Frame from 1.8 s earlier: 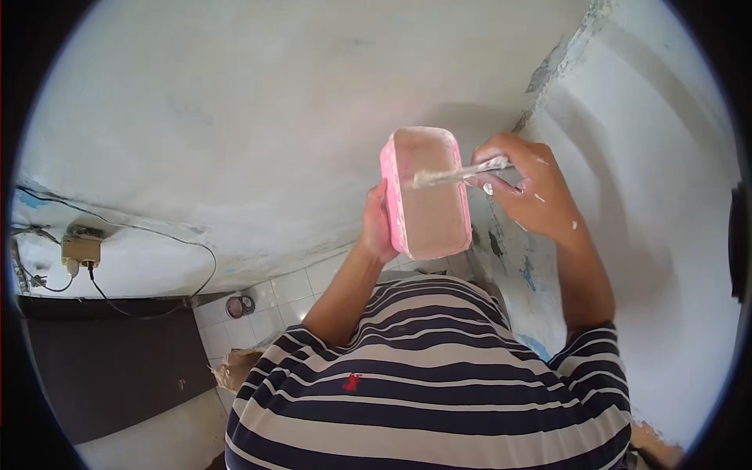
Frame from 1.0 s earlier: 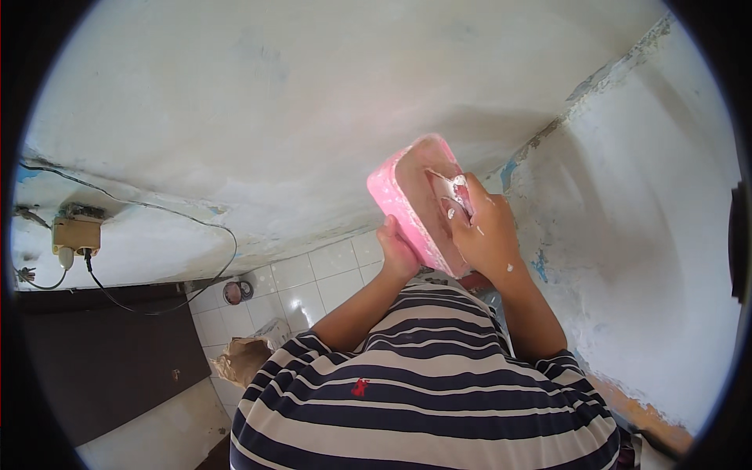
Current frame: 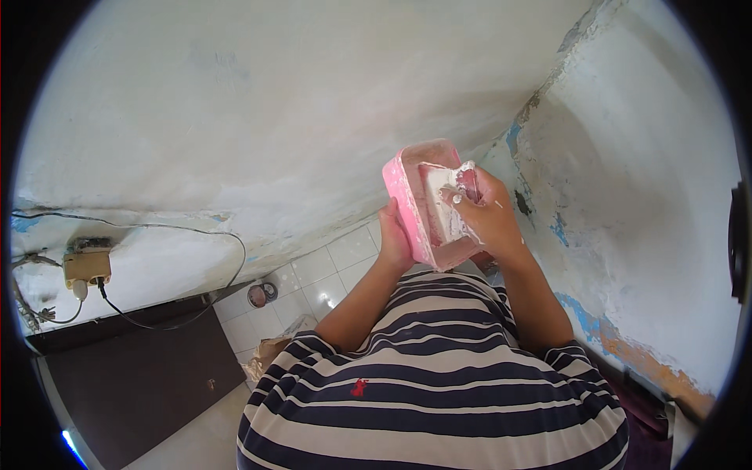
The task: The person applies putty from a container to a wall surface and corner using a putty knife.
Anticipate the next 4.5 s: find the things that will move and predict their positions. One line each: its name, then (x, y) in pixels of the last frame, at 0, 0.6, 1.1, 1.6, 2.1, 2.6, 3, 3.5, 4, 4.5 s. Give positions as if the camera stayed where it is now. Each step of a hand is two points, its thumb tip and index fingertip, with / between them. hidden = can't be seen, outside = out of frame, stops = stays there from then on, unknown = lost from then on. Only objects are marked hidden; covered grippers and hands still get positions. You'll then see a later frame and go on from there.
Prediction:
pink plastic putty container: (430, 206) (414, 196) (407, 199) (400, 202) (391, 212) (383, 196) (389, 192) (344, 254) (305, 248) (306, 243)
red putty knife: (449, 201) (453, 182) (450, 175) (447, 191) (441, 188) (420, 195) (439, 171) (440, 130) hidden hidden
left hand: (391, 197)/(423, 187) (369, 196)/(408, 180) unknown
right hand: (447, 194)/(451, 187) (460, 175)/(465, 169) (459, 175)/(464, 163) (458, 186)/(463, 178) (466, 185)/(459, 170) (426, 188)/(428, 181) (472, 169)/(460, 152) (467, 182)/(490, 140) unknown

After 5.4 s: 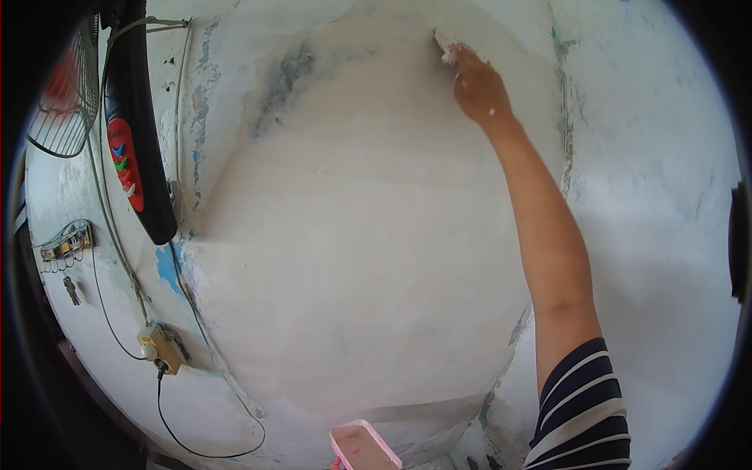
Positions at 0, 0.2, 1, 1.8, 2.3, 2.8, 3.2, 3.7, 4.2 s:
pink plastic putty container: (365, 450) (365, 453) (369, 448) (372, 454) (383, 458) (399, 455) (400, 458) (381, 448) (378, 461)
red putty knife: (450, 49) (410, 137) (425, 38) (402, 196) (428, 164) (427, 168) (454, 179) (425, 413) (394, 460)
left hand: (337, 455)/(357, 446) (336, 460)/(356, 452) (345, 449)/(364, 443) (348, 455)/(369, 449) (360, 455)/(380, 448) (370, 457)/(388, 447) (375, 459)/(397, 448) (351, 453)/(371, 439) (345, 468)/(368, 452)
right hand: (468, 75)/(455, 46) (425, 158)/(413, 130) (443, 62)/(424, 28) (424, 211)/(398, 182) (439, 196)/(423, 165) (430, 195)/(419, 167) (467, 204)/(452, 169) (447, 424)/(434, 404) outside/(398, 462)

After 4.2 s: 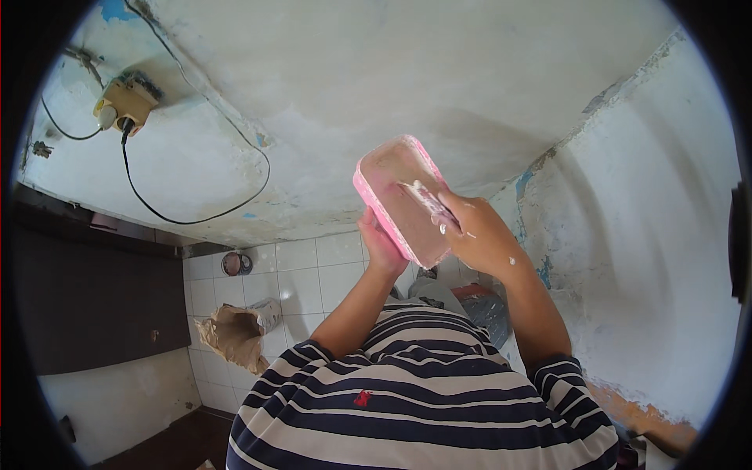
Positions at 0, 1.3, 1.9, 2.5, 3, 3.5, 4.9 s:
pink plastic putty container: (407, 201) (390, 200) (384, 198) (382, 202) (394, 206) (392, 202) (411, 195)
red putty knife: (430, 204) (403, 190) (391, 194) (391, 205) (405, 207) (427, 196) hidden
left hand: (364, 206)/(395, 187) (348, 202)/(379, 175) (336, 196)/(376, 168) (334, 201)/(376, 177) (354, 192)/(390, 182) (354, 190)/(387, 179) (369, 189)/(399, 173)
right hand: (441, 223)/(435, 208) (421, 209)/(414, 175) (411, 205)/(405, 170) (410, 213)/(407, 194) (420, 206)/(417, 196) (451, 194)/(444, 181) unknown

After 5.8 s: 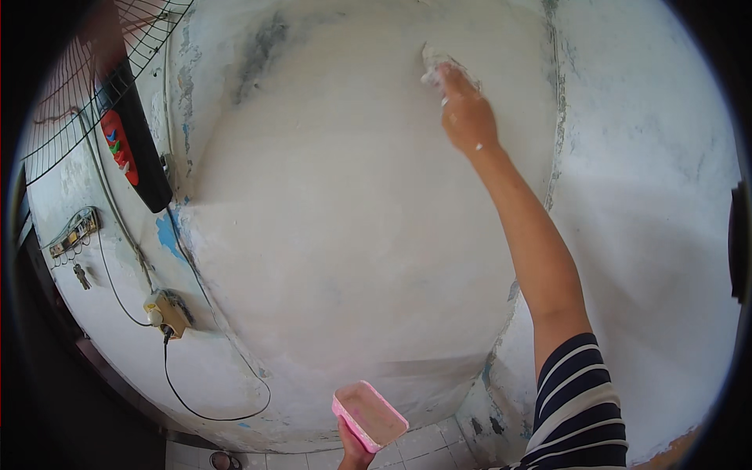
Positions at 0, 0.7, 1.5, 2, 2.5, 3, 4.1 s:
pink plastic putty container: (370, 416) (370, 414) (365, 413) (362, 413) (355, 420) (346, 430) (343, 431)
red putty knife: (443, 68) (416, 158) (421, 208) (373, 306) (359, 265) (385, 248) (396, 305)
left hand: (338, 416)/(360, 401) (339, 412)/(360, 398) (332, 412)/(353, 398) (332, 413)/(353, 399) (324, 422)/(342, 407) (316, 431)/(334, 417) (313, 431)/(333, 418)
right hand: (448, 97)/(443, 71) (420, 186)/(408, 163) (437, 234)/(429, 208) (379, 326)/(371, 308) (356, 289)/(349, 267) (381, 273)/(376, 247) (406, 323)/(398, 315)

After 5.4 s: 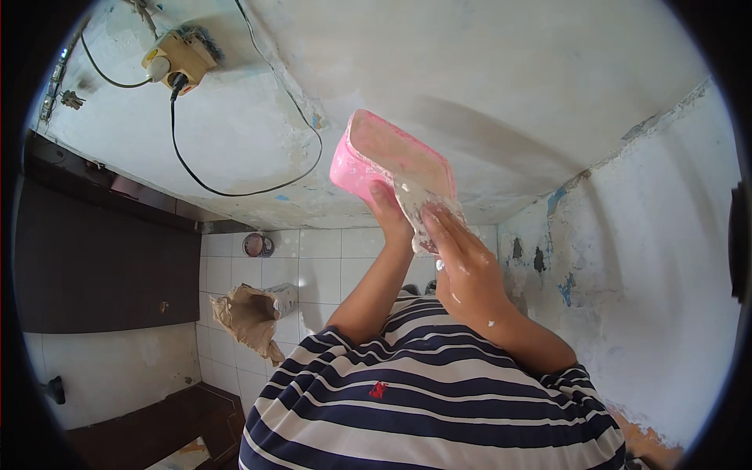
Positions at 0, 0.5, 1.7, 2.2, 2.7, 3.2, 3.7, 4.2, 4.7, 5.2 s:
pink plastic putty container: (392, 164) (394, 174) (433, 203) (447, 210) (447, 216) (437, 208) (429, 202) (424, 209) (429, 221) (445, 225)
red putty knife: (425, 213) (487, 177) (495, 184) (525, 153) (475, 211) (481, 191) (457, 192) (424, 216) (425, 220) (460, 222)
left hand: (367, 187)/(383, 169) (361, 199)/(375, 171) (388, 186)/(433, 176) (404, 186)/(450, 182) (402, 193)/(445, 187) (391, 197)/(428, 183) (388, 206)/(422, 183) (380, 209)/(412, 180) (382, 203)/(426, 186) (412, 202)/(444, 199)
right hand: (451, 254)/(431, 209) (514, 192)/(504, 168) (519, 174)/(511, 161) (550, 159)/(544, 143) (498, 214)/(509, 218) (497, 205)/(497, 194) (469, 205)/(468, 195) (437, 224)/(441, 221) (443, 221)/(448, 225) (469, 224)/(465, 222)

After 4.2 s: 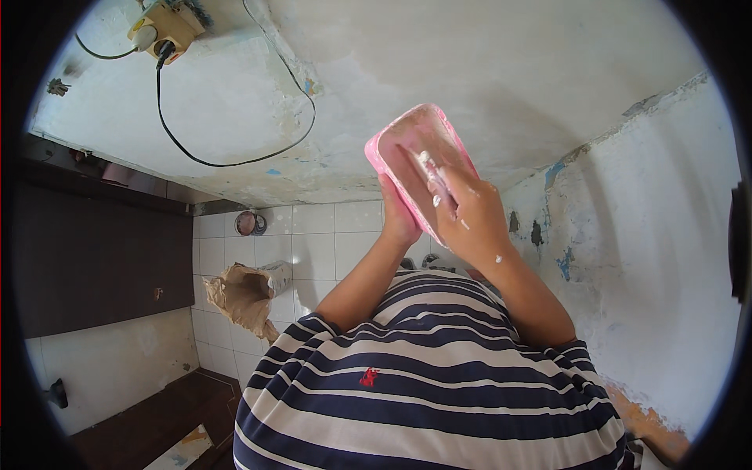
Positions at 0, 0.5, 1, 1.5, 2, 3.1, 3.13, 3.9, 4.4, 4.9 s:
pink plastic putty container: (423, 174) (428, 187) (444, 193) (463, 173) (482, 159) (410, 153) (408, 153) (394, 160) (385, 164) (380, 165)
red putty knife: (425, 179) (425, 184) (461, 188) (510, 162) (538, 148) outside outside outside outside outside
left hand: (377, 174)/(409, 145) (379, 169)/(424, 151) (409, 168)/(443, 166) (426, 153)/(459, 146) (445, 146)/(476, 137) (367, 142)/(402, 128) (364, 143)/(399, 128) unknown
right hand: (439, 187)/(443, 184) (444, 185)/(449, 190) (471, 189)/(467, 188) (533, 173)/(524, 157) (561, 155)/(549, 142) outside outside (507, 7)/outside outside outside

